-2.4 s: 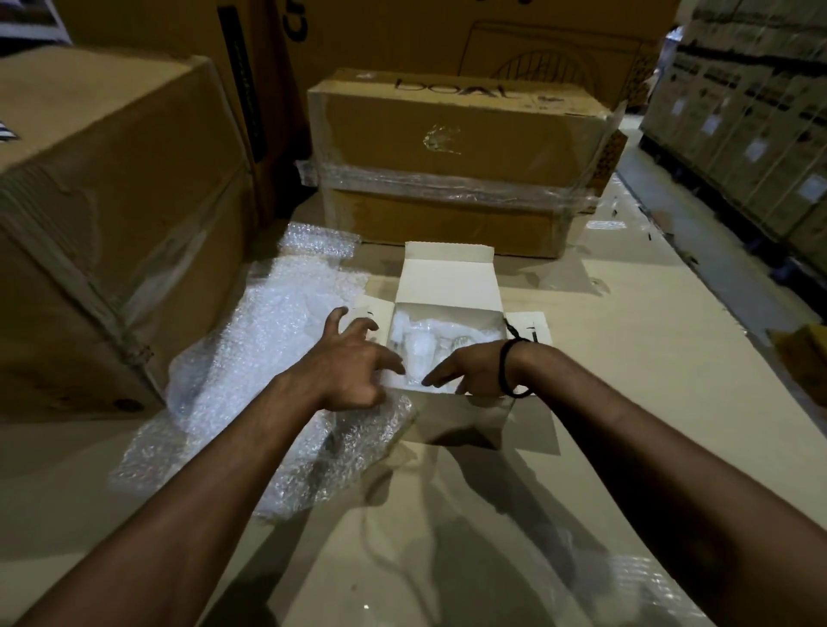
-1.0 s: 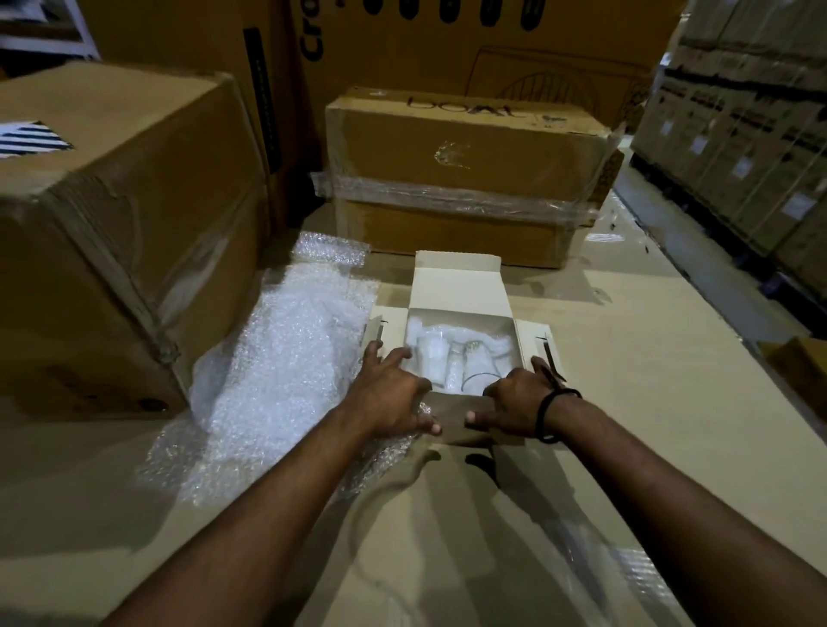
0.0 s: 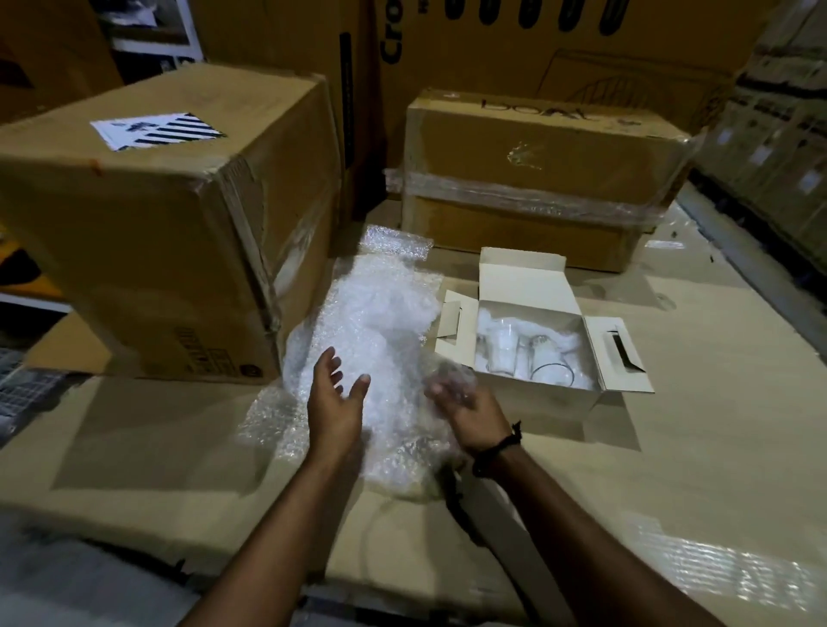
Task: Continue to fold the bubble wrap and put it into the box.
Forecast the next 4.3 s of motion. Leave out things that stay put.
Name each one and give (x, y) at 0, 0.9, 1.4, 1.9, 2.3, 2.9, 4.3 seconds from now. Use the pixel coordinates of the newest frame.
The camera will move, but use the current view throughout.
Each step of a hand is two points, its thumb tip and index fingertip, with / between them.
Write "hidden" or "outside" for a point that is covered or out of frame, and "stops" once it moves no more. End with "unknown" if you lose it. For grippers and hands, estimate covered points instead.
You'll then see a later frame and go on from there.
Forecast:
clear bubble wrap sheet: (403, 401) (529, 481) (561, 491) (685, 558) (644, 526) (623, 516) (606, 515)
left hand: (363, 378)/(335, 349) (385, 432)/(386, 408) (388, 478)/(384, 452) (571, 541)/(556, 471) (529, 556)/(560, 533) (556, 496)/(540, 442) (533, 501)/(506, 429)
right hand: (428, 388)/(424, 384) (658, 474)/(659, 488) (601, 505)/(605, 451) (570, 402)/(562, 393) (602, 436)/(631, 402) (602, 511)/(604, 450) (645, 532)/(628, 468)

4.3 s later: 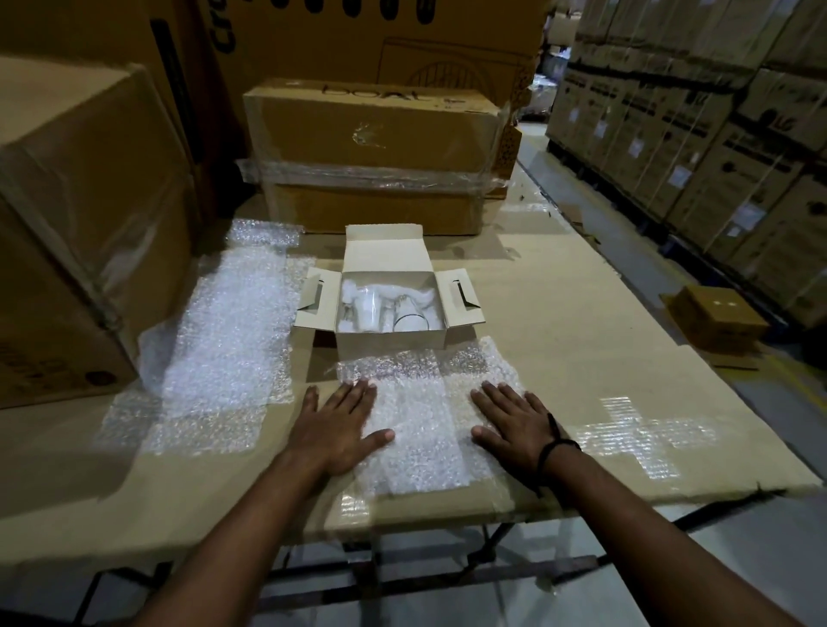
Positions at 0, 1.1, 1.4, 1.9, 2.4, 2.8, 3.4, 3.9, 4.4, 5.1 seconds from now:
clear bubble wrap sheet: (429, 416) (402, 424) (386, 421) (402, 429) (403, 416) (393, 420) (378, 422) (399, 413) (408, 348) (392, 303)
left hand: (392, 429)/(372, 379) (387, 429)/(386, 393) (352, 420)/(368, 384) (364, 426)/(381, 406) (371, 421)/(375, 389) (370, 401)/(397, 365) (348, 402)/(342, 398) (368, 431)/(375, 393) (348, 375)/(372, 347) (380, 325)/(366, 341)
right hand: (477, 429)/(472, 387) (418, 414)/(414, 404) (369, 473)/(402, 426) (438, 437)/(470, 425) (455, 407)/(447, 388) (426, 411)/(412, 405) (403, 439)/(423, 409) (433, 406)/(433, 385) (452, 344)/(444, 332) (404, 286)/(393, 283)

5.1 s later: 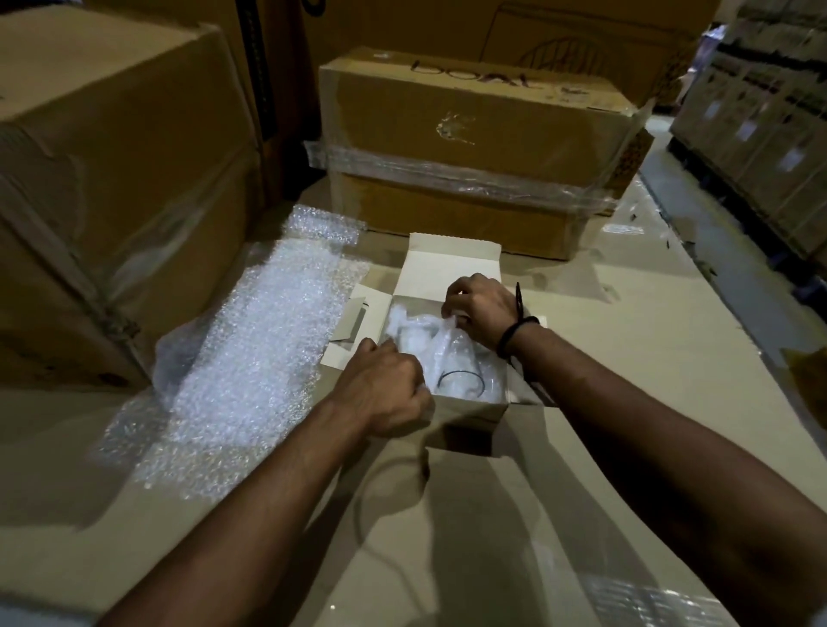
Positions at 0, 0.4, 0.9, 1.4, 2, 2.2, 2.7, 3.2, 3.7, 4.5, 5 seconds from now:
left hand: (422, 385)/(403, 396) (438, 374)/(440, 367) (427, 383)/(412, 397) (424, 376)/(406, 373) (445, 378)/(426, 339) (430, 373)/(414, 366) (455, 383)/(427, 387) (468, 382)/(430, 376) (430, 366)/(406, 377) (417, 378)/(414, 297) (409, 385)/(396, 319)
right hand: (463, 327)/(450, 322) (471, 322)/(451, 319) (455, 342)/(453, 335) (437, 347)/(452, 319) (441, 341)/(467, 322) (460, 327)/(454, 319) (482, 327)/(443, 320) (472, 329)/(433, 338) (435, 339)/(452, 330) (455, 330)/(455, 331) (475, 393)/(497, 358)

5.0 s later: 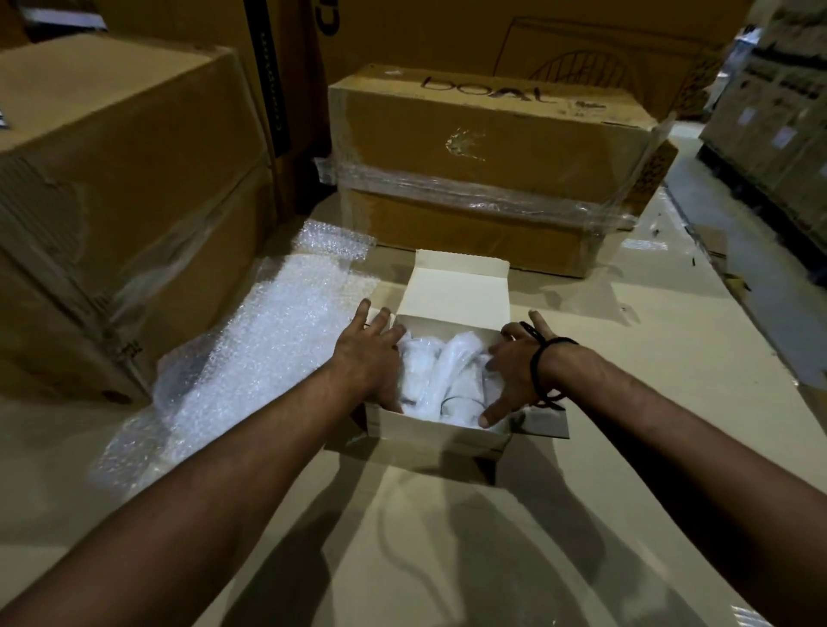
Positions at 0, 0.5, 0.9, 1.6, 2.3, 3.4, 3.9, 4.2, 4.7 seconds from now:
clear bubble wrap sheet: (256, 362) (256, 362) (256, 362) (256, 362) (256, 362) (246, 408) (220, 436) (310, 421) (467, 540)
left hand: (409, 410)/(400, 339) (431, 378)/(425, 373) (439, 396)/(420, 404) (447, 409)/(420, 433) (245, 428)/(237, 398) (213, 446)/(216, 444) (172, 448)/(181, 408) (244, 513)/(195, 410) (428, 557)/(418, 484)
right hand: (478, 423)/(504, 383) (490, 368)/(469, 337) (492, 365)/(450, 348) (445, 377)/(446, 374) (279, 460)/(291, 430) (293, 505)/(320, 493) (258, 422)/(255, 398) (376, 419)/(382, 435) (562, 564)/(567, 590)

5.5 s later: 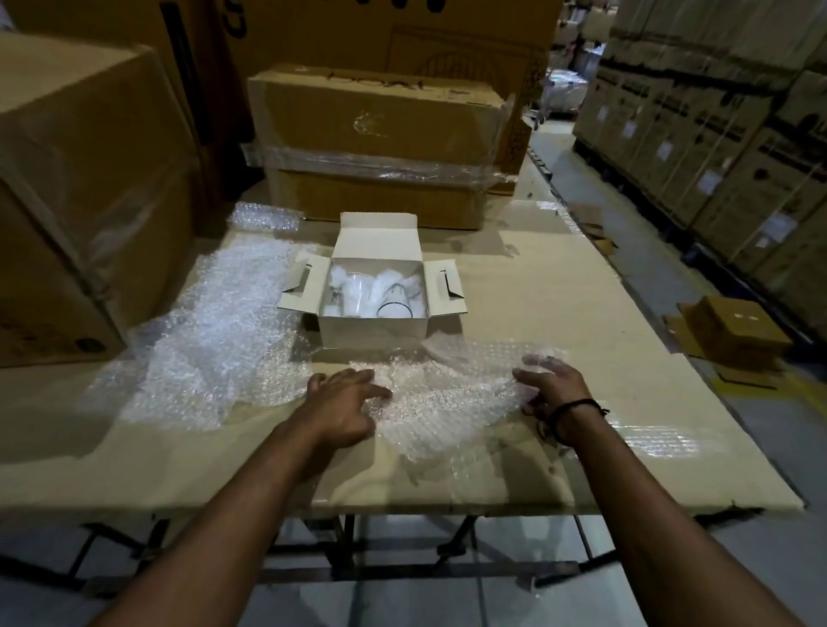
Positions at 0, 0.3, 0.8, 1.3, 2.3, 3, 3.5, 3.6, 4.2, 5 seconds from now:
clear bubble wrap sheet: (446, 394) (431, 409) (408, 403) (410, 407) (360, 386) (365, 395) (370, 380) (377, 360) (400, 283) (407, 282)
left hand: (375, 418)/(393, 384) (400, 406)/(397, 377) (369, 368)/(365, 334) (385, 395)/(378, 365) (322, 388)/(334, 368) (346, 394)/(358, 362) (347, 374)/(352, 368) (343, 359)/(351, 356) (380, 328)/(394, 310) (394, 296)/(410, 295)
right hand: (511, 376)/(518, 365) (479, 379)/(475, 377) (419, 439)/(410, 390) (444, 414)/(472, 397) (393, 431)/(390, 421) (384, 410)/(402, 380) (410, 393)/(411, 382) (427, 372)/(420, 362) (436, 258)/(419, 254) (411, 295)/(410, 284)

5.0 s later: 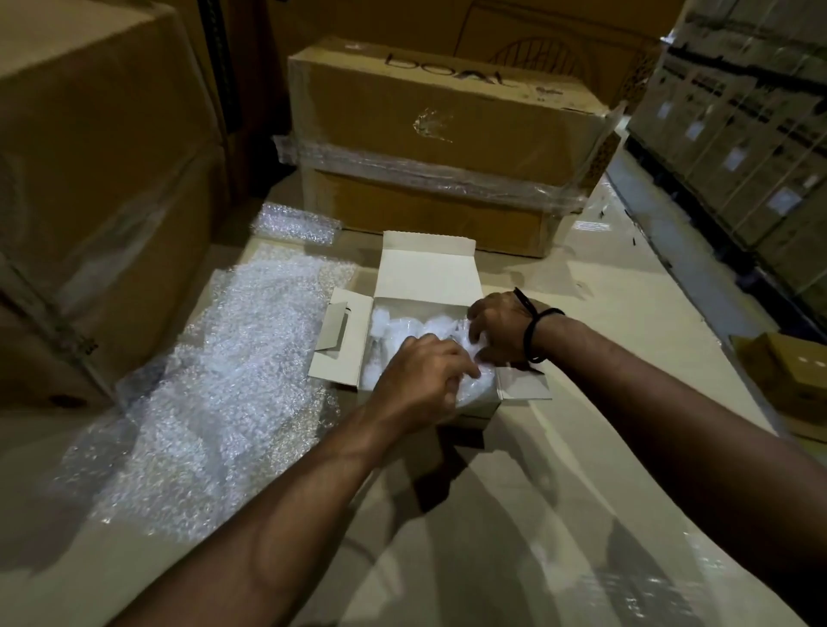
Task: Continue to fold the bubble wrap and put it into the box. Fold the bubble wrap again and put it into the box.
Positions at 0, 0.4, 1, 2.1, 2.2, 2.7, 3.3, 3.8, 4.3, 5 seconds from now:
clear bubble wrap sheet: (437, 327) (437, 327) (437, 327) (437, 327) (437, 327) (437, 327) (437, 327) (437, 327) (437, 327) (423, 359)
clear bubble wrap sheet: (476, 358) (473, 357) (483, 368) (481, 369) (482, 372) (485, 370) (491, 370) (491, 363) (492, 367) (487, 361)
left hand: (457, 375)/(477, 372) (474, 384)/(467, 385) (505, 388)/(466, 399) (511, 393)/(476, 385) (516, 401)/(472, 395) (530, 402)/(480, 388) (533, 401)/(484, 417) (496, 396)/(443, 393) (520, 406)/(474, 404) (463, 391)/(403, 386)
right hand: (471, 360)/(469, 341) (474, 364)/(468, 339) (472, 357)/(466, 346) (473, 372)/(478, 359) (475, 373)/(478, 354) (487, 354)/(492, 354) (482, 372)/(500, 352) (474, 327)/(434, 316) (482, 360)/(485, 343) (443, 319)/(426, 323)

